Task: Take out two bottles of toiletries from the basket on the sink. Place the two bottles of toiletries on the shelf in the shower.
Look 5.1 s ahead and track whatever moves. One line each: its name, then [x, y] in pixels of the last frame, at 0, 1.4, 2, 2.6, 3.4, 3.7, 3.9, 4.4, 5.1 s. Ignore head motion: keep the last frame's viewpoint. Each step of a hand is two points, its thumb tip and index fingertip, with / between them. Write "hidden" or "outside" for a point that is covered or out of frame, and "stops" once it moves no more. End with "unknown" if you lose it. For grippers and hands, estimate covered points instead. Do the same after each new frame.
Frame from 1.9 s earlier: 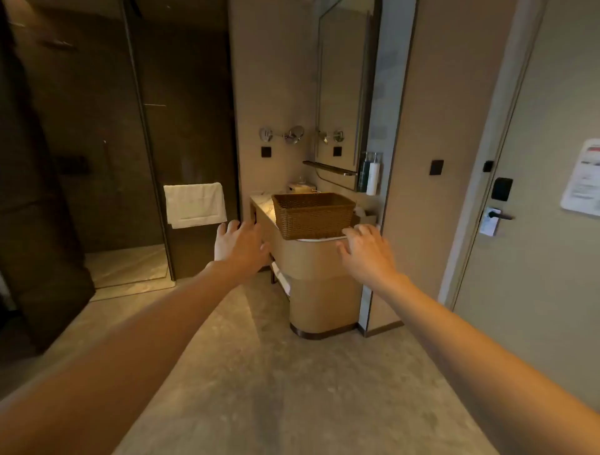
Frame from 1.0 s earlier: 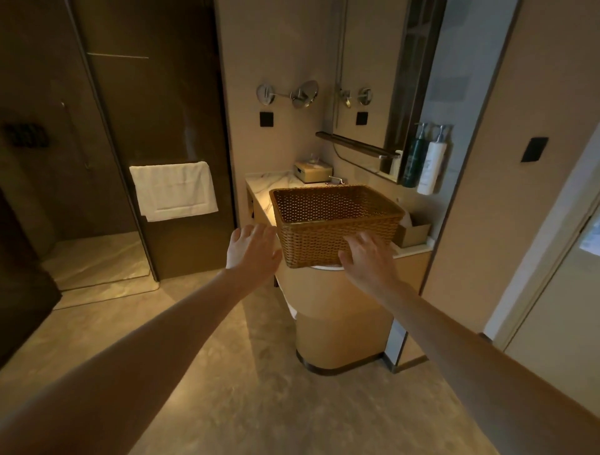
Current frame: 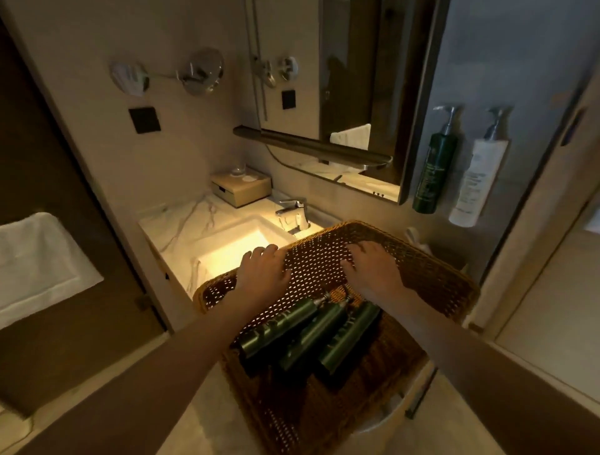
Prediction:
dark green pump bottle: [279, 327] [291, 303] [282, 269] [122, 294] hidden hidden outside outside outside
dark green pump bottle: [350, 338] [341, 328] [349, 260] [197, 304] outside outside outside outside outside
left hand: [291, 266]/[285, 245] [311, 317]/[312, 284] [308, 272]/[306, 238] [158, 303]/[130, 244] unknown
right hand: [341, 257]/[349, 242] [337, 325]/[361, 330] [350, 256]/[379, 251] [222, 315]/[243, 266] outside outside outside outside outside

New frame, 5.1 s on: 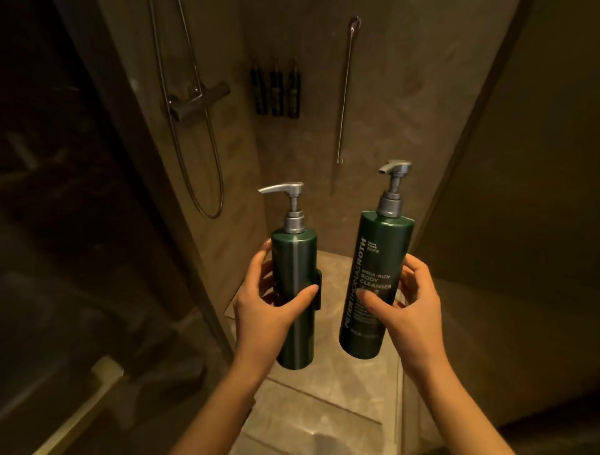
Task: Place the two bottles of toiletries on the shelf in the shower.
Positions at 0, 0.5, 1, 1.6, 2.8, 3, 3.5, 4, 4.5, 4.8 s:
dark green pump bottle: [294, 293] [275, 184] [203, 120] [59, 81] outside outside outside outside hidden hidden
dark green pump bottle: [376, 280] [330, 153] [240, 89] [115, 28] [62, 57] [60, 55] [55, 58] [55, 58] hidden hidden
left hand: [317, 291]/[274, 240] [291, 154]/[260, 125] [222, 78]/[185, 48] [128, 11]/outside [86, 52]/[51, 8] [83, 50]/[47, 5] [87, 54]/[55, 30] [200, 160]/[183, 164] [300, 224]/[299, 239] [359, 250]/[367, 267]
right hand: [358, 294]/[389, 254] [318, 147]/[334, 123] [231, 74]/[238, 53] [143, 11]/outside [99, 46]/[85, 11] [95, 43]/[83, 10] [118, 23]/[105, 12] [188, 129]/[177, 132] [277, 208]/[269, 222] [328, 239]/[321, 256]

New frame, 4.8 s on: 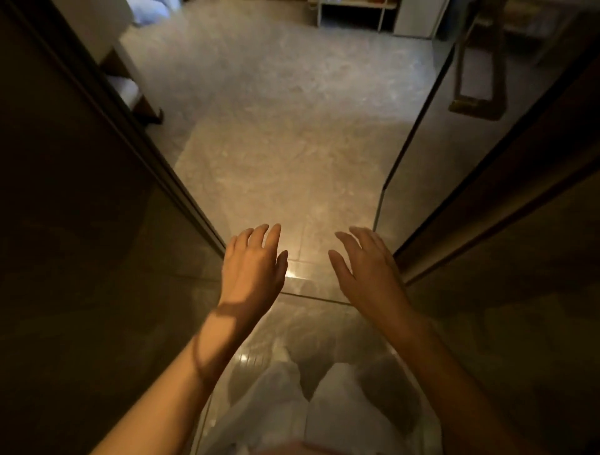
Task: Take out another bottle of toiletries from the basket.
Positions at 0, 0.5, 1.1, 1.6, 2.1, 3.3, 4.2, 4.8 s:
left hand: [284, 253]/[275, 225] [270, 159]/[262, 144] [277, 47]/[270, 44] outside outside outside outside outside
right hand: [332, 250]/[337, 233] [306, 153]/[312, 145] [317, 47]/[320, 48] outside outside outside outside outside

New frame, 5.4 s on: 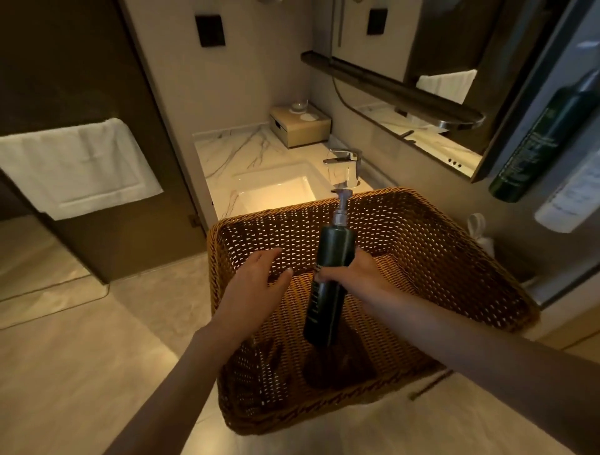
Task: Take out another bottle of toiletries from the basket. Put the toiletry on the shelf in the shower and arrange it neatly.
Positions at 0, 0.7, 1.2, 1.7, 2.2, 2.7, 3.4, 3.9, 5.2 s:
dark green pump bottle: [329, 281] [139, 228] outside outside outside outside outside outside outside
left hand: [290, 266]/[281, 241] [88, 332]/[125, 305] outside outside outside outside outside outside outside
right hand: [313, 277]/[328, 249] [110, 250]/[129, 181] outside outside outside outside outside outside outside

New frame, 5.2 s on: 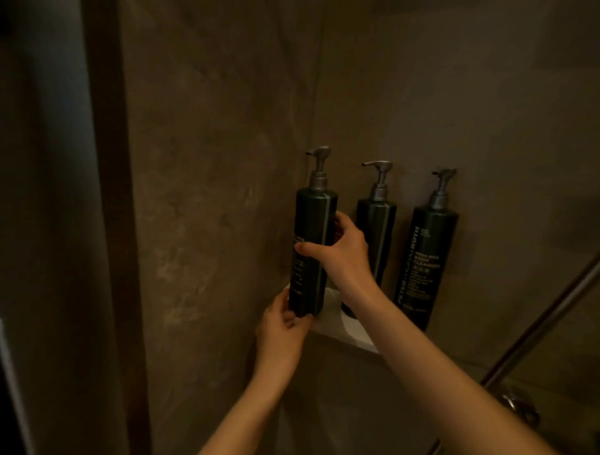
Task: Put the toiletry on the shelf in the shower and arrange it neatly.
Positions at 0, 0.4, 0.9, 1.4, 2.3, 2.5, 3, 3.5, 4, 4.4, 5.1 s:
dark green pump bottle: [372, 251] [372, 251] [372, 251] [368, 255] [355, 248] stops
left hand: [311, 313]/[291, 282] [309, 305]/[296, 274] [310, 296]/[298, 263] [319, 277]/[295, 244] [322, 269]/[302, 240] [326, 271]/[302, 240] [324, 272]/[304, 240] [323, 273]/[301, 241] [322, 271]/[301, 240] [370, 274]/[348, 234] [366, 277]/[340, 234]
right hand: [294, 245]/[327, 208] [296, 241]/[328, 210] [313, 257]/[336, 219] [346, 273]/[397, 243] [336, 265]/[371, 235] [337, 266]/[375, 238] [338, 267]/[374, 238] [338, 271]/[373, 242] [343, 270]/[384, 242] [407, 276]/[460, 247] [389, 276]/[429, 252]

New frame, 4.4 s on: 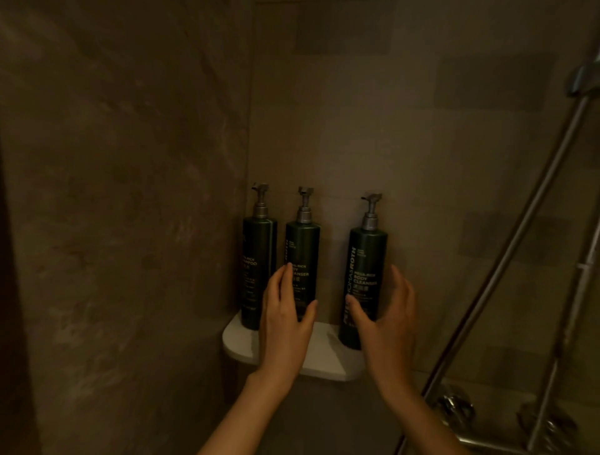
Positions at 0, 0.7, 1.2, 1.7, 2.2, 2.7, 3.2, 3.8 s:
dark green pump bottle: [363, 283] [355, 283] [345, 282] stops
right hand: [349, 295]/[392, 263] [333, 298]/[367, 270] [328, 299]/[354, 268] [331, 298]/[361, 271] [329, 296]/[361, 272] [329, 298]/[360, 272] [330, 294]/[361, 267] [358, 304]/[387, 272]

